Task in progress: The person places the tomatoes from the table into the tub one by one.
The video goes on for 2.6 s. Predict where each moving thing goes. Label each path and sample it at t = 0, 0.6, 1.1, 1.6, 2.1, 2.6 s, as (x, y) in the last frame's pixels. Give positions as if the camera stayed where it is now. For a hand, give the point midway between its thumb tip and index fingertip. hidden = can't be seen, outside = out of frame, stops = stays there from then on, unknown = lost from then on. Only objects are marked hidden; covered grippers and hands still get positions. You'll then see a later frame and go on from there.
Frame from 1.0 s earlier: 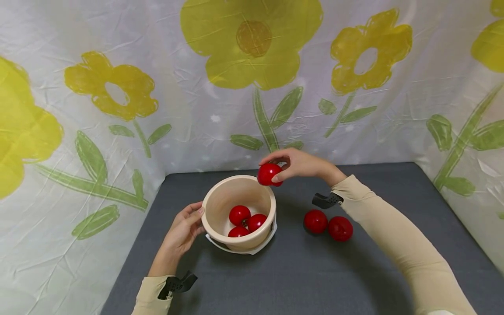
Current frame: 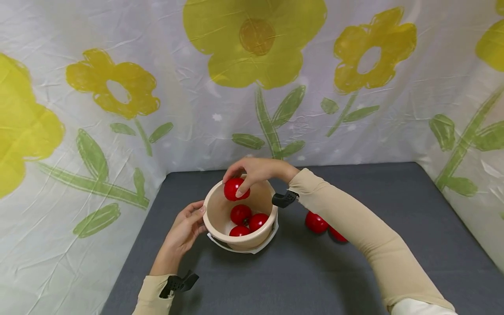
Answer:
red tomato: (236, 189) (228, 201) (227, 207) (227, 211) (229, 220) (229, 220)
right hand: (226, 188) (217, 201) (217, 209) (217, 212) (218, 209) (227, 197)

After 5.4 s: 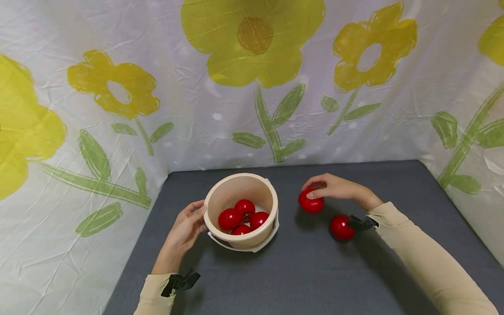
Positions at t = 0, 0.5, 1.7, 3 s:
red tomato: (311, 200) (300, 184) (249, 183) (234, 199)
right hand: (301, 193) (290, 177) (238, 179) (222, 199)

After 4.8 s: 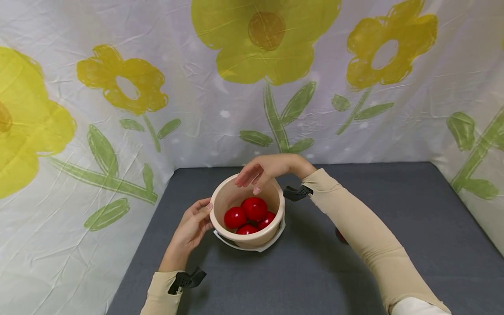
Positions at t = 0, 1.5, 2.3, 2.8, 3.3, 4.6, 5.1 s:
red tomato: (341, 235) (341, 235) (351, 217) (340, 194) (321, 182) (245, 187) (234, 200)
right hand: (241, 188) (336, 219) (339, 211) (330, 185) (311, 174) (234, 182) (223, 198)

